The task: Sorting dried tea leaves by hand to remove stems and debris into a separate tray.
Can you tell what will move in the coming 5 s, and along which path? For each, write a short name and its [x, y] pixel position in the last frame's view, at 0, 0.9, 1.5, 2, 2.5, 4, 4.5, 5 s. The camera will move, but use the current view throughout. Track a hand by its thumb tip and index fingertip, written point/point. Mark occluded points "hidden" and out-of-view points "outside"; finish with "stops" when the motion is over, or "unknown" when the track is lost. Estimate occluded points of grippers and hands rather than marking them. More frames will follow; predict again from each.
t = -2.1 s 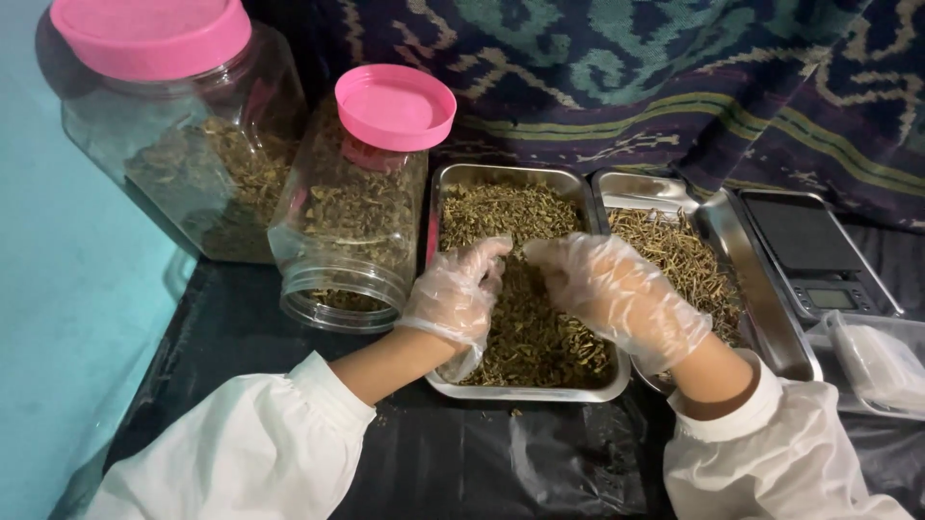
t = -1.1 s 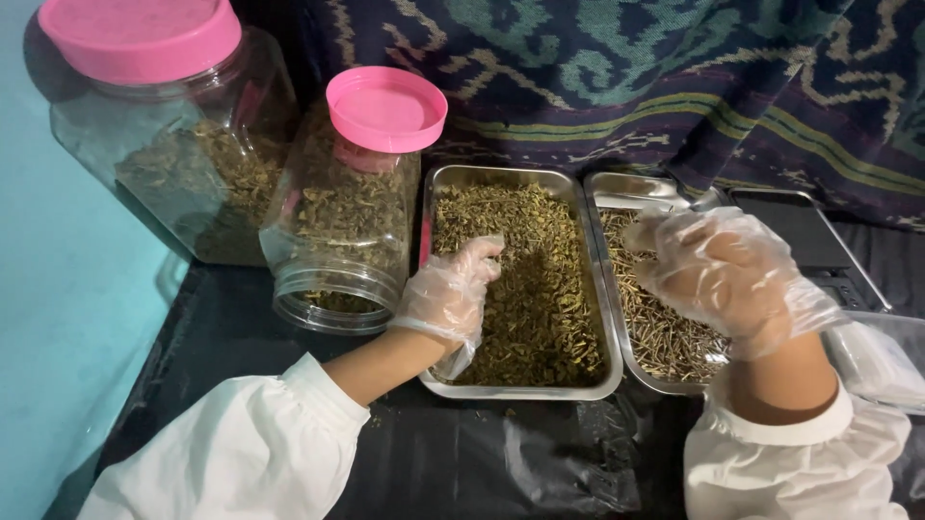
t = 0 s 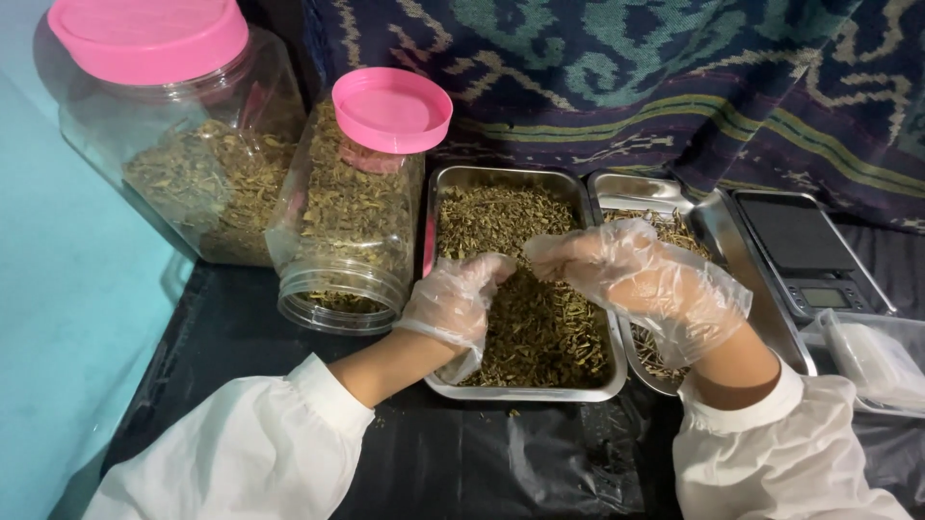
left hand: [502, 277]/[508, 272] [512, 280]/[496, 292] [502, 288]/[507, 284] [542, 332]/[516, 264] [512, 270]/[500, 231] [493, 281]/[501, 236] [501, 278]/[502, 240] [501, 273]/[501, 240]
right hand: [563, 262]/[542, 263] [571, 292]/[554, 287] [587, 253]/[561, 254] [662, 265]/[652, 246] [550, 273]/[544, 238] [535, 274]/[531, 263] [547, 277]/[535, 264] [541, 288]/[526, 282]

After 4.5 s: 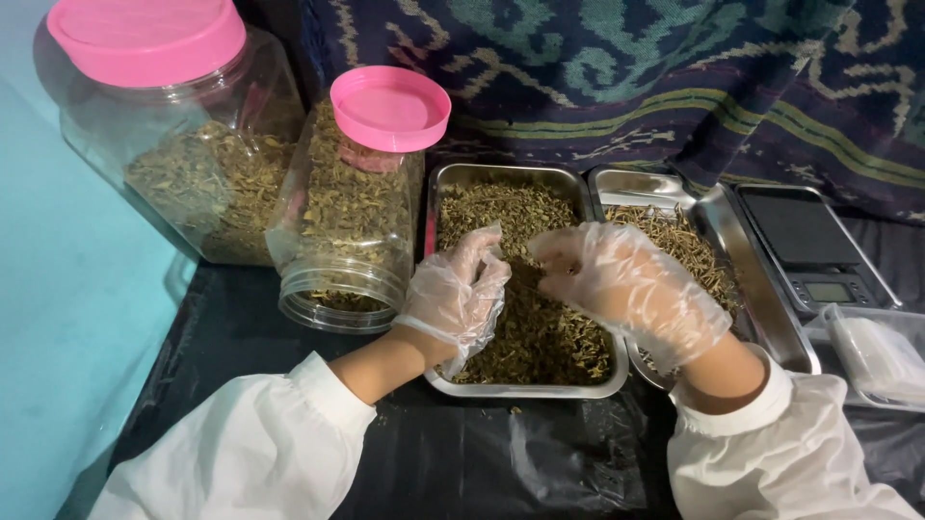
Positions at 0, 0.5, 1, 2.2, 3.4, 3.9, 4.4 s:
right hand: [547, 276]/[535, 263] [541, 288]/[526, 282] [557, 279]/[542, 271] [750, 236]/[689, 249] [607, 262]/[588, 245] [567, 277]/[557, 267] [687, 222]/[701, 224]

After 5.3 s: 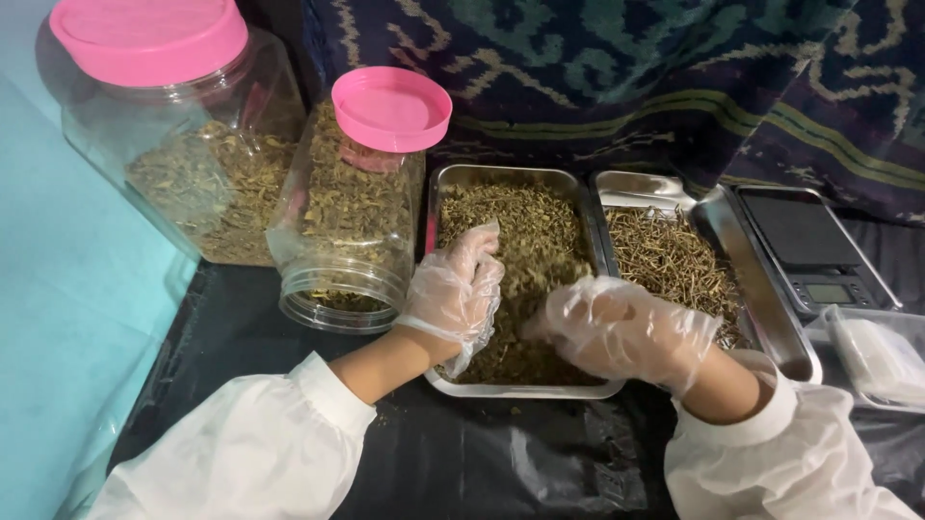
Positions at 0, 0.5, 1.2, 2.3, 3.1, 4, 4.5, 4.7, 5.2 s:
left hand: [494, 267]/[497, 233] [486, 275]/[492, 231] [481, 290]/[494, 235] [488, 276]/[496, 233] [490, 283]/[496, 237] [497, 270]/[498, 235] stops
right hand: [588, 255]/[546, 257] [560, 272]/[534, 231] [536, 301]/[523, 259] [550, 257]/[551, 225] [550, 250]/[557, 229] [576, 297]/[587, 286] [595, 286]/[593, 287] [618, 262]/[621, 285] [780, 217]/[783, 228]

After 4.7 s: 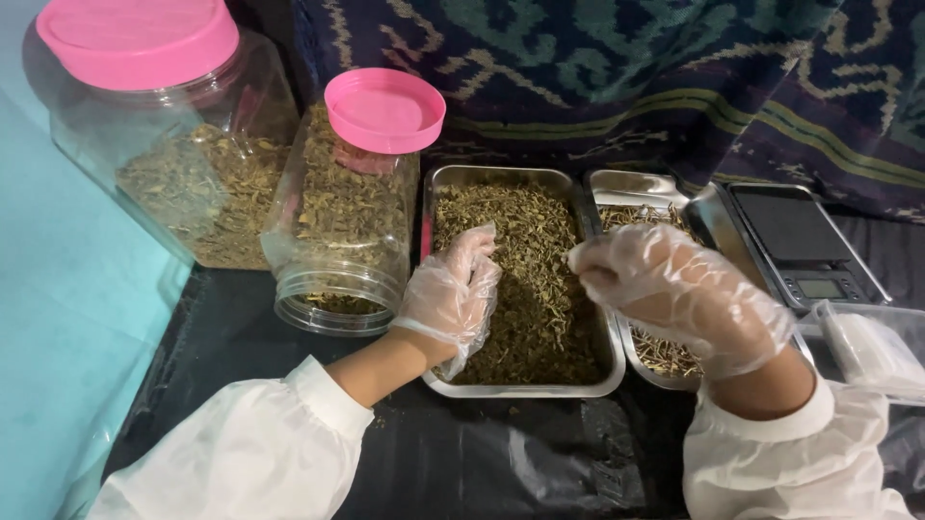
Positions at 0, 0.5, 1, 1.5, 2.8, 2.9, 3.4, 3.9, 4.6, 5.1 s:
left hand: [492, 266]/[492, 236] [489, 267]/[492, 230] [485, 273]/[492, 232] [481, 278]/[486, 225] [513, 287]/[499, 287] [510, 285]/[497, 286] [500, 279]/[498, 280] [497, 274]/[500, 272] [474, 289]/[492, 243] [496, 275]/[499, 265]
right hand: [614, 260]/[617, 283] [773, 213]/[776, 224] [678, 249]/[668, 228] [550, 292]/[536, 283] [540, 279]/[523, 279] [543, 277]/[521, 276] [533, 268]/[517, 263] [533, 270]/[525, 256] [528, 297]/[516, 283] [537, 268]/[525, 263]

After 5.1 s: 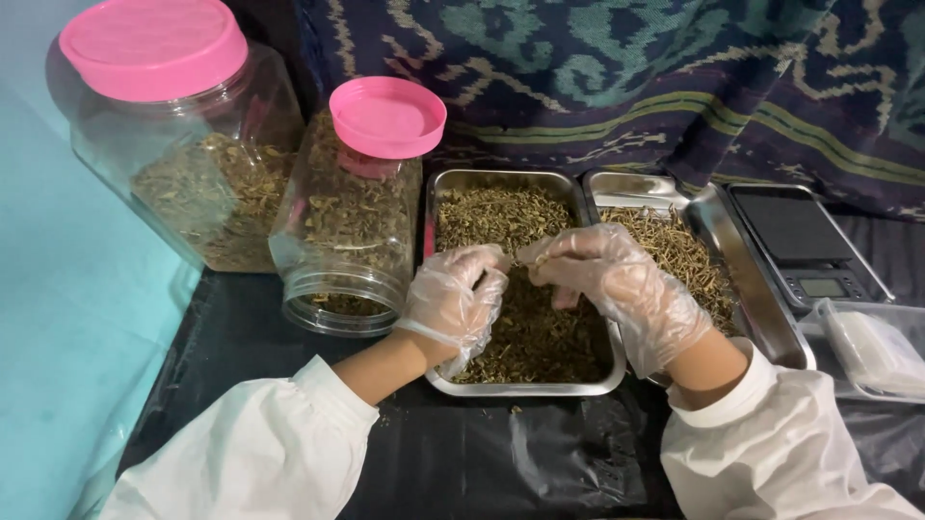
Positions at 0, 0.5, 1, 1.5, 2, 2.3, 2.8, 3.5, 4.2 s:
small dried tea stem: [517, 263] [518, 275] [521, 290] hidden hidden hidden hidden hidden hidden
left hand: [498, 274]/[501, 265] [523, 291]/[518, 267] [520, 292]/[508, 291] [501, 276]/[494, 279] [499, 275]/[493, 271] [502, 274]/[497, 271] [506, 278]/[515, 267] [484, 281]/[488, 233] [491, 274]/[491, 234]
right hand: [538, 267]/[526, 263] [533, 274]/[524, 270] [535, 285]/[523, 277] [589, 217]/[580, 215] [686, 178]/[663, 193] [623, 195]/[618, 173] [571, 233]/[557, 215] [550, 261]/[532, 252] [538, 278]/[521, 262]

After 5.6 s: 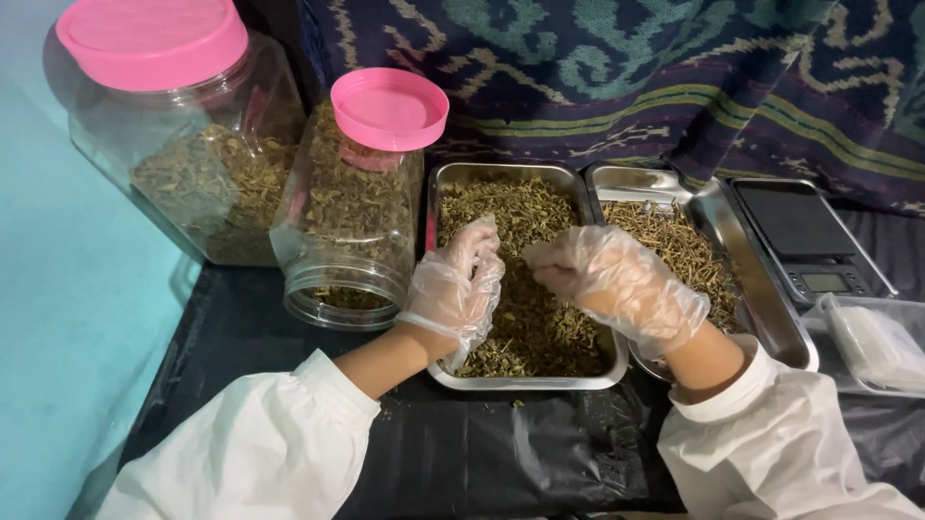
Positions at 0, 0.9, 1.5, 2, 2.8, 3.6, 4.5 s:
left hand: [494, 270]/[495, 223] [496, 270]/[494, 229] [496, 270]/[495, 232] [492, 271]/[496, 231] [493, 277]/[499, 262] [498, 292]/[504, 289] [514, 289]/[509, 286]
right hand: [542, 269]/[527, 270] [532, 261]/[518, 252] [552, 264]/[530, 248] [547, 255]/[529, 238] [549, 258]/[533, 241] [553, 258]/[533, 251] [537, 279]/[521, 276]

